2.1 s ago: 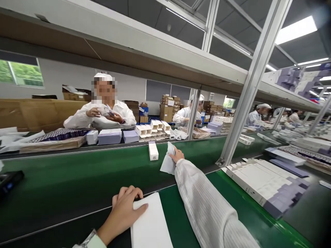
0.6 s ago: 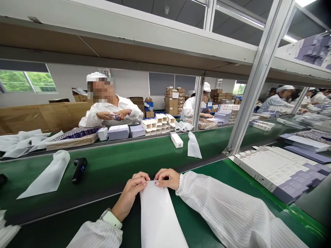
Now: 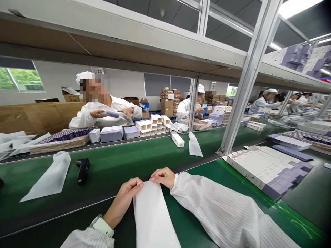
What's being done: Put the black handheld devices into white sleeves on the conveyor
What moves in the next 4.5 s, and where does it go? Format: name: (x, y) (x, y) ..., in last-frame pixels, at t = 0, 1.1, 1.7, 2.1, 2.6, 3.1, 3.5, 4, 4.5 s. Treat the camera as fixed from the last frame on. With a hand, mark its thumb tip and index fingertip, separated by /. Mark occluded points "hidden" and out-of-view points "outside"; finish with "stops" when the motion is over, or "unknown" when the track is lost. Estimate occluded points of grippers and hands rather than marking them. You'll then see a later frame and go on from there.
black handheld device: (83, 170) (99, 159) (160, 153) hidden hidden hidden hidden hidden hidden
white sleeve: (154, 215) hidden (153, 215) (158, 202) (157, 152) (197, 144) stops
black handheld device: outside outside outside outside outside outside (67, 166) (138, 146) (150, 173)
white sleeve: hidden hidden hidden hidden (155, 211) (155, 211) (155, 211) (158, 215) (159, 230)
right hand: (151, 180)/(155, 183) (107, 170)/(106, 167) (158, 156)/(166, 133) (166, 138)/(154, 149) (160, 140)/(157, 143) (155, 143)/(156, 137) (88, 180)/(95, 177) (152, 150)/(160, 135) (153, 156)/(161, 141)

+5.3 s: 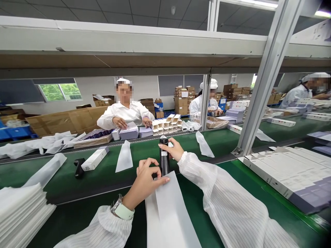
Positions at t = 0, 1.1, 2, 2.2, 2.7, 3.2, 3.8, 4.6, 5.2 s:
white sleeve: (173, 210) (171, 148) (185, 148) stops
black handheld device: (79, 167) (79, 167) (100, 157) (92, 157) (165, 152) (147, 164) hidden hidden hidden
white sleeve: hidden (163, 213) (163, 213) (163, 213) (165, 221) (165, 227) (160, 203) (178, 146) (191, 149)
long white carton: (95, 158) (95, 158) (95, 158) (95, 158) (95, 158) (95, 158) (95, 158) (95, 158) (170, 144)
left hand: (169, 176)/(159, 182) (156, 177)/(155, 176) (151, 173)/(156, 174) (157, 178)/(159, 176) (156, 178)/(156, 181) (160, 182)/(159, 185) (157, 158)/(152, 166) (159, 182)/(155, 183) (156, 179)/(156, 180)
right hand: (159, 145)/(165, 145) (167, 142)/(169, 138) (110, 167)/(110, 163) (121, 157)/(123, 149) (174, 153)/(179, 143) (164, 150)/(169, 143) (159, 149)/(150, 161) (174, 146)/(177, 142) (176, 148)/(174, 143)

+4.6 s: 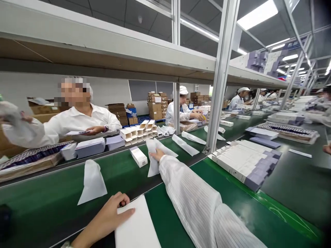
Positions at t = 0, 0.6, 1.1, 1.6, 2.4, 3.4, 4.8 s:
white sleeve: (153, 157) (166, 160) (166, 160) (166, 160) (166, 160) (166, 160) hidden
long white carton: (139, 156) (145, 156) (149, 155) (189, 139) stops
black handheld device: (4, 220) (4, 220) (4, 220) (4, 220) (4, 220) (4, 220) (124, 172)
white sleeve: (136, 226) (136, 226) (136, 226) (136, 226) (136, 226) outside (139, 238)
left hand: (133, 206)/(128, 210) (128, 205)/(130, 204) (128, 210)/(131, 207) (130, 212)/(130, 212) (131, 214)/(133, 208) (131, 216)/(130, 217) (126, 198)/(127, 202)
right hand: (149, 156)/(153, 151) (152, 159)/(149, 153) (152, 163)/(148, 159) (152, 163)/(148, 160) (152, 163)/(147, 160) (141, 199)/(139, 198) (125, 166)/(125, 157)

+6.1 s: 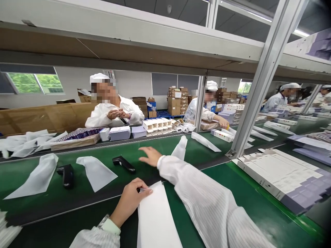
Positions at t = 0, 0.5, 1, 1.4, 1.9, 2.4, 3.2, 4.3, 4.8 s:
black handheld device: (124, 164) (151, 144) (161, 158) (156, 165) hidden hidden hidden hidden hidden
white sleeve: (157, 217) (158, 220) (161, 237) (160, 232) (156, 229) (190, 179) (209, 149) stops
black handheld device: (66, 175) (66, 175) (66, 175) (66, 175) (66, 175) (66, 175) (144, 149) hidden hidden
white sleeve: hidden hidden hidden hidden hidden (158, 218) (160, 224) (174, 224) (146, 213)
left hand: (153, 188)/(149, 194) (151, 186)/(150, 189) (152, 188)/(150, 191) (155, 187)/(150, 191) (152, 155)/(148, 159) (155, 190)/(149, 190) (151, 186)/(151, 190) (157, 182)/(149, 187) (148, 153)/(143, 159)
right hand: (141, 158)/(141, 148) (149, 149)/(158, 138) (156, 156)/(164, 140) (152, 156)/(155, 148) (165, 167)/(145, 162) unknown

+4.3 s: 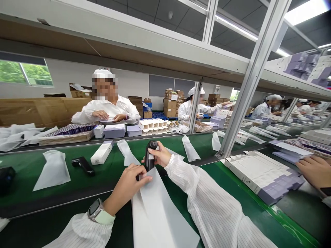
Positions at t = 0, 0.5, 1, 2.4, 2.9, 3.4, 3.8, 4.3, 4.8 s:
white sleeve: (165, 210) (144, 192) hidden (191, 146) stops
black handheld device: (83, 165) (83, 165) (83, 165) (145, 157) (145, 158) hidden hidden hidden hidden
white sleeve: hidden hidden (149, 211) (151, 221) (160, 202) (138, 182) (158, 149) (194, 146) (194, 146)
black handheld device: (5, 180) (5, 180) (5, 180) (5, 180) (5, 180) (5, 180) (5, 180) (5, 180) (149, 139)
left hand: (151, 176)/(144, 181) (146, 147)/(140, 153) (147, 180)/(141, 184) (145, 184)/(142, 186) (143, 163)/(139, 168) (131, 151)/(128, 146) (148, 182)/(143, 185) (145, 189)/(138, 190) (144, 180)/(143, 188)
right hand: (149, 151)/(152, 143) (155, 168)/(138, 161) unknown

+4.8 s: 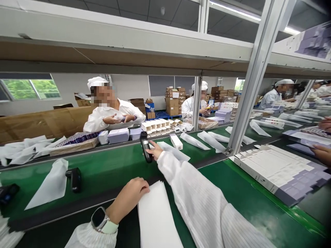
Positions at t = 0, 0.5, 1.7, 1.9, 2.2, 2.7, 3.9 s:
black handheld device: (146, 147) (155, 172) hidden hidden hidden hidden hidden
white sleeve: (158, 217) (161, 228) (169, 151) (170, 144) (175, 154) stops
black handheld device: (74, 179) (74, 179) (74, 179) (74, 179) (74, 179) (123, 160) (138, 168)
white sleeve: hidden hidden hidden (156, 205) (156, 205) (150, 219) (165, 211)
right hand: (144, 151)/(148, 141) (148, 162)/(154, 144) unknown

